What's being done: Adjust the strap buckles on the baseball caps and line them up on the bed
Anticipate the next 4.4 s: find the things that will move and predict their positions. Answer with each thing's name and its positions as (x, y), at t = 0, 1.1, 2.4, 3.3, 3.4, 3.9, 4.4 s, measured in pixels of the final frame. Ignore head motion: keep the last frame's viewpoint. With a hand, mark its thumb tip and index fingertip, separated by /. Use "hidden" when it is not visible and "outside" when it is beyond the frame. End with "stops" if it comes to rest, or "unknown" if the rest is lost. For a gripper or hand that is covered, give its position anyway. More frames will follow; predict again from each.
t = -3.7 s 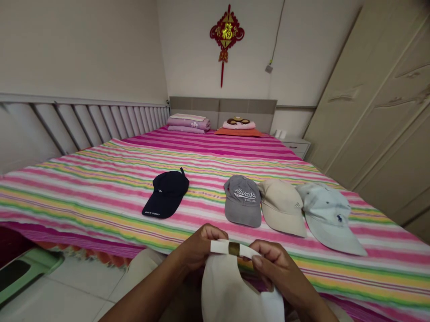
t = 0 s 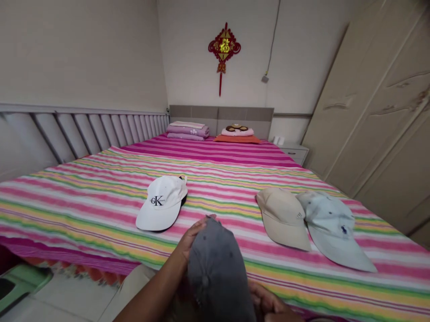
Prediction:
gray baseball cap with lettering: (218, 270) outside (233, 315) (244, 311) (241, 303) (241, 308) (242, 278)
left hand: (207, 225)/(215, 220) (236, 265)/(231, 257) (237, 262)/(231, 259) (216, 242)/(214, 243) (212, 238)/(210, 239) (219, 251)/(223, 250) (195, 283)/(202, 269)

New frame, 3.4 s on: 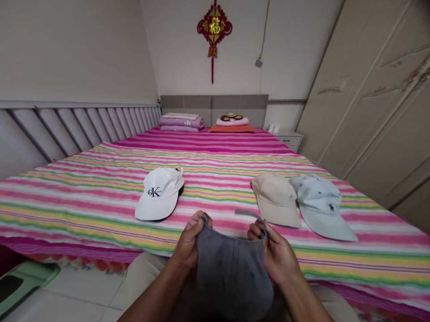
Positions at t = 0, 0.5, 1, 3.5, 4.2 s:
gray baseball cap with lettering: (233, 271) (235, 276) (237, 254) (160, 191) (160, 191)
beige baseball cap: (276, 199) (276, 199) (276, 199) (234, 251) (240, 281)
left hand: (208, 221)/(206, 223) (215, 233)/(219, 232) (195, 263)/(201, 251) (206, 215)/(209, 209) (226, 248)/(227, 240)
right hand: (261, 221)/(261, 233) (242, 258)/(236, 248) (262, 222)/(259, 215) unknown

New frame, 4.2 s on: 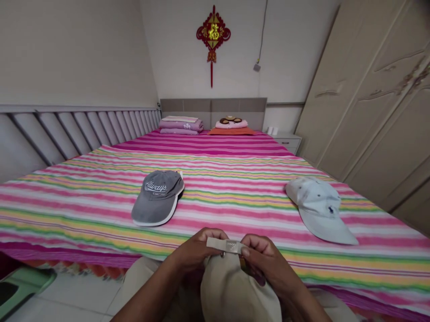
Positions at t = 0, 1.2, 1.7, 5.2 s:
beige baseball cap: (237, 288) (235, 259) (240, 253) (155, 192)
light blue baseball cap: (320, 207) (320, 207) (320, 207) (246, 241)
left hand: (225, 252)/(226, 245) (225, 230)/(226, 237) (212, 243)/(215, 246) (212, 209)/(216, 203)
right hand: (241, 245)/(247, 258) (244, 240)/(243, 242) (247, 232)/(244, 229) unknown

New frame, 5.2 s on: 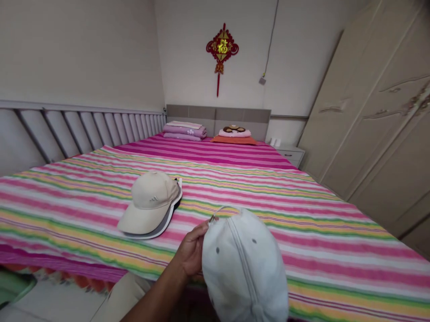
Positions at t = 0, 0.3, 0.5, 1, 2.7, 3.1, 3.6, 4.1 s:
light blue baseball cap: (245, 267) (225, 296) (225, 306) (227, 321) outside (230, 314) (232, 285) (168, 203)
left hand: (210, 227)/(215, 220) (214, 251)/(224, 242) (214, 260)/(236, 253) (223, 274)/(230, 272) (212, 256)/(215, 266) (209, 275)/(213, 281) (172, 296)/(181, 276) (133, 208)/(141, 195)

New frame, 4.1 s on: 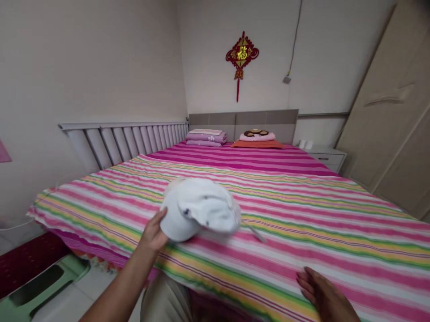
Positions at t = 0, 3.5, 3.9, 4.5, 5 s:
light blue baseball cap: (198, 208) (180, 203) stops
left hand: (167, 211)/(173, 199) (169, 229)/(168, 219) (198, 264)/(194, 268) unknown
right hand: (312, 271)/(305, 269) (295, 276)/(292, 275) unknown

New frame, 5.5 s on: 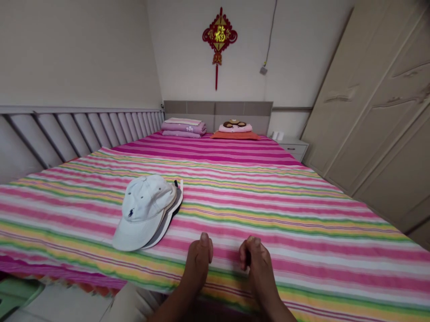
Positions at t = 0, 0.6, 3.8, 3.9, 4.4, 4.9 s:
light blue baseball cap: (144, 210) (144, 210) (232, 244) (233, 249) (238, 268) (249, 282)
left hand: (205, 231)/(209, 261) (200, 228)/(202, 256) (205, 277)/(218, 272) (205, 271)/(222, 274) (209, 241)/(216, 246) (208, 240)/(214, 240)
right hand: (256, 235)/(244, 258) (257, 232)/(247, 258) (256, 226)/(246, 218) (259, 228)/(247, 222) (280, 267)/(266, 242) (296, 295)/(272, 261)

